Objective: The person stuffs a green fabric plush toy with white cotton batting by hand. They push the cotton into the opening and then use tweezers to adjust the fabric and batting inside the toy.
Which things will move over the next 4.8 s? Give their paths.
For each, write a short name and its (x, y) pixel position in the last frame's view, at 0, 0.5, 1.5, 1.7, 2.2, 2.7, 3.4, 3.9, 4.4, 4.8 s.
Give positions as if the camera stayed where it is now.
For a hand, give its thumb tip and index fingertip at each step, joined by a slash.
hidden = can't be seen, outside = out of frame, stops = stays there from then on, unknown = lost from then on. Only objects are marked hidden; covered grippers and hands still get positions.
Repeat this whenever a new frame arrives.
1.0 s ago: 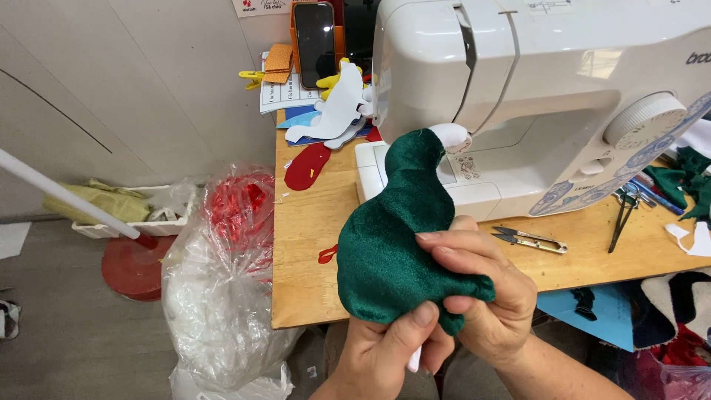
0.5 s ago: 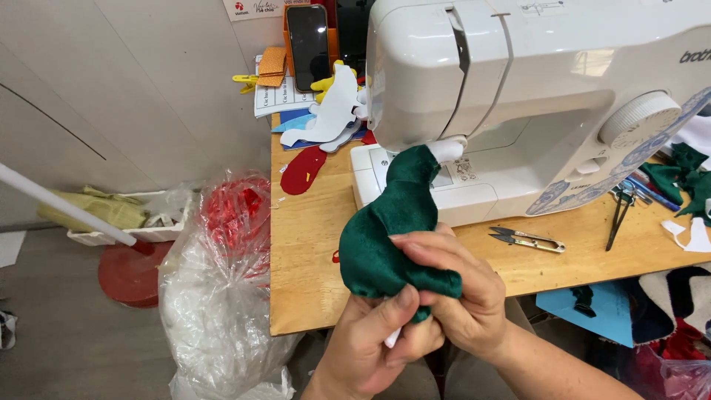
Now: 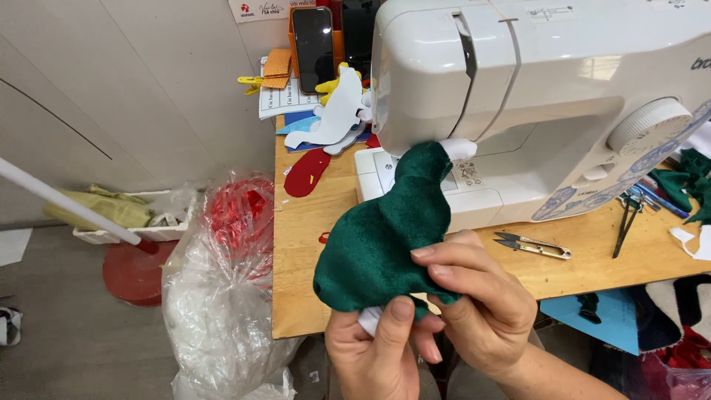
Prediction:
green velvet plush toy: (389, 237) (394, 239) (376, 245) (376, 246) (392, 265) (393, 248) (401, 239) (396, 249) (392, 231) (397, 252)
left hand: (405, 299)/(403, 281) (408, 305)/(435, 338) (412, 305)/(417, 354) (412, 322)/(411, 350) (384, 371)/outside (390, 296)/(402, 375) (383, 290)/(405, 357) (405, 331)/(418, 372) (394, 289)/(404, 302) (429, 332)/(437, 316)
right hand: (449, 295)/(436, 273) (430, 301)/(434, 245) (416, 297)/(401, 247) (427, 309)/(398, 253) (444, 309)/(407, 261) (428, 293)/(415, 254) (425, 307)/(422, 255) (436, 298)/(416, 256) (409, 305)/(422, 257) (450, 319)/(423, 271)

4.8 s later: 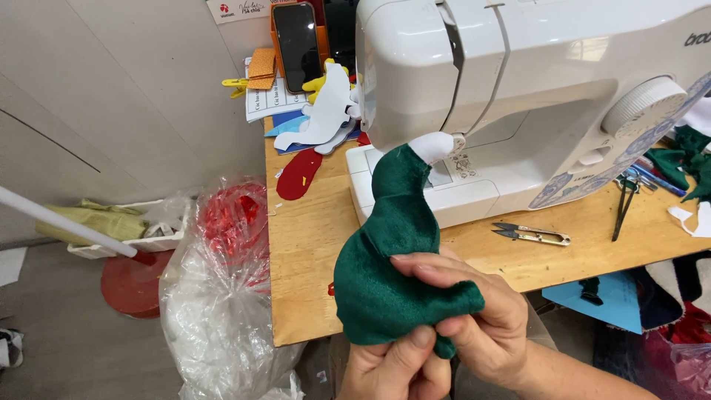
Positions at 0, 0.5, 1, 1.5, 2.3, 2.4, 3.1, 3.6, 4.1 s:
green velvet plush toy: (392, 253) (389, 250) (393, 246) (376, 235) (363, 241) (363, 241) (378, 238) (379, 261) (390, 237)
left hand: (430, 331)/(438, 314) (422, 323)/(445, 344) (399, 324)/(416, 299) (379, 289)/(386, 306) (381, 293)/(380, 312) (397, 294)/(389, 328) (399, 298)/(412, 315) (426, 322)/(447, 380) (405, 294)/(422, 297)
right hand: (450, 321)/(420, 272) (454, 303)/(423, 265) (462, 299)/(441, 258) (425, 300)/(422, 271) (413, 265)/(391, 250) (410, 271)/(390, 248) (415, 311)/(403, 256) (450, 319)/(402, 256) (435, 283)/(414, 246)

